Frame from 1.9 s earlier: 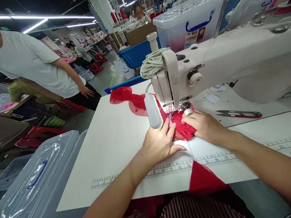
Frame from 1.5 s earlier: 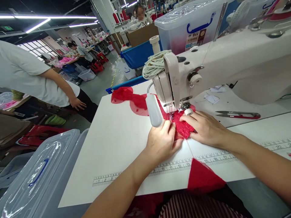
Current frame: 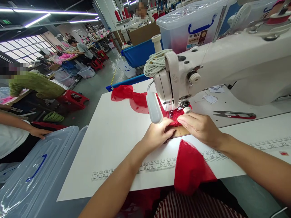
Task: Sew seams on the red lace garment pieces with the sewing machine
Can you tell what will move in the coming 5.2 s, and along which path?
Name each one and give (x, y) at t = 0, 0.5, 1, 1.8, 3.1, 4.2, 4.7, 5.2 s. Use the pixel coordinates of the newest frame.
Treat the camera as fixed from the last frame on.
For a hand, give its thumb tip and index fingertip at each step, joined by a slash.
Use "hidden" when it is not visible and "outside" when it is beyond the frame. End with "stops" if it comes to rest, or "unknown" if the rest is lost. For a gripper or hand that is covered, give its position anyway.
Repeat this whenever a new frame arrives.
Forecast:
left hand: (175, 128)/(174, 131) (171, 125)/(170, 133) (188, 148)/(176, 132) (188, 152)/(175, 128) (188, 151)/(173, 125) (166, 125)/(167, 130) (166, 120)/(173, 120) (173, 121)/(172, 124)
right hand: (182, 121)/(179, 125) (191, 119)/(184, 124) (194, 122)/(186, 129) (192, 123)/(186, 129) (189, 120)/(184, 124) (186, 123)/(180, 122) (176, 121)/(175, 122) (176, 124)/(178, 121)

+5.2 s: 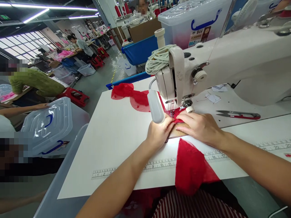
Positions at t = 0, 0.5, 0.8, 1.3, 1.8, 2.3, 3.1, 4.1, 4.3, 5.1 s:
red lace and mesh piece: (175, 114) (176, 115) (176, 116) (176, 115) (174, 113) (172, 112) (173, 112) (170, 110) (165, 106) (155, 106)
rounded red mesh piece: (140, 101) (140, 101) (140, 101) (140, 101) (140, 101) (140, 101) (140, 101) (140, 101) (140, 101) (140, 89)
left hand: (174, 121)/(174, 124) (184, 135)/(176, 129) (190, 146)/(177, 124) (190, 145)/(176, 123) (188, 142)/(174, 120) (191, 140)/(174, 120) (189, 144)/(173, 121) (170, 135)/(174, 125) (159, 122)/(161, 110) (139, 101)/(141, 95)
right hand: (178, 123)/(179, 121) (187, 122)/(186, 124) (189, 122)/(187, 125) (188, 121)/(186, 124) (187, 118)/(185, 121) (187, 118)/(179, 119) (188, 119)/(179, 122) (187, 118)/(178, 121) (188, 115)/(181, 118) (186, 113)/(180, 112)

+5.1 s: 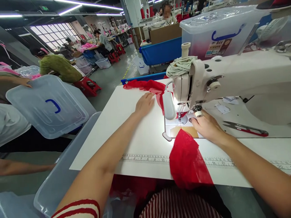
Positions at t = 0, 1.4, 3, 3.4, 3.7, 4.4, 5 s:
red lace and mesh piece: (186, 159) (180, 158) (176, 161) (181, 154) (191, 160) (190, 155) (193, 158)
left hand: (151, 99)/(153, 94) (164, 155)/(165, 163) (166, 158)/(166, 162) (186, 172)/(194, 176) (192, 163)/(188, 150) (190, 153)/(187, 169) (185, 144)/(186, 155)
right hand: (193, 117)/(187, 116) (196, 165)/(195, 164) unknown

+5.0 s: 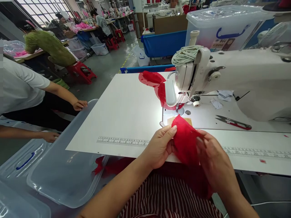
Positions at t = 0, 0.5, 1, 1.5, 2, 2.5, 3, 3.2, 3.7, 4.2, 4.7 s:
red lace and mesh piece: (186, 142) (189, 143) (180, 147) (183, 147) (185, 146) (184, 148) (183, 146) (185, 147) (184, 147) (184, 147) (192, 144)
left hand: (181, 128)/(180, 139) (169, 137)/(166, 146) (184, 132)/(177, 137) (174, 130)/(171, 134) (172, 127)/(173, 128) (171, 121)/(170, 123) (170, 118)/(172, 117) (180, 123)/(180, 121) (172, 126)/(178, 128) (173, 127)/(179, 129) (170, 115)/(167, 117)
right hand: (203, 140)/(193, 134) (197, 138)/(199, 137) (184, 147)/(182, 148) (186, 131)/(189, 136) (181, 125)/(181, 126) (181, 126)/(181, 128) (184, 126)/(187, 128) (186, 127)/(183, 125) (183, 126)/(183, 119) (185, 122)/(181, 124) (186, 122)/(180, 121)

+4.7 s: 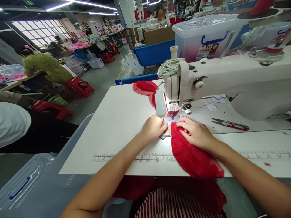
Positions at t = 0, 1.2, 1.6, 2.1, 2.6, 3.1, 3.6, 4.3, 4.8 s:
red lace and mesh piece: (191, 154) (183, 151) (183, 151) (183, 150) (183, 149) (183, 148) (183, 147) (183, 145) (182, 143)
left hand: (165, 124)/(162, 127) (169, 122)/(172, 125) (167, 129)/(173, 125) (166, 128)/(170, 126) (167, 127)/(169, 124) (166, 125)/(169, 120) (164, 124)/(168, 122) (164, 123)/(169, 121) (165, 122)/(170, 120)
right hand: (183, 130)/(176, 129) (182, 131)/(172, 128) (184, 129)/(173, 127) (185, 130)/(172, 127) (186, 130)/(174, 125) (186, 127)/(174, 123) (185, 127)/(174, 123) (184, 124)/(174, 121) (182, 123)/(173, 120)

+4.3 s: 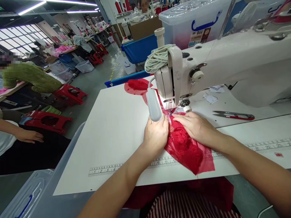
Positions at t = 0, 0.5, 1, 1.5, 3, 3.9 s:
left hand: (162, 123)/(167, 120) (163, 122)/(169, 119) (177, 134)/(174, 125) (180, 144)/(174, 125) (155, 108)/(156, 107) (165, 137)/(168, 141)
right hand: (184, 122)/(172, 119) (182, 121)/(172, 118) (190, 126)/(180, 129) (191, 124)/(182, 128) (185, 121)/(177, 123) (182, 143)/(177, 137)

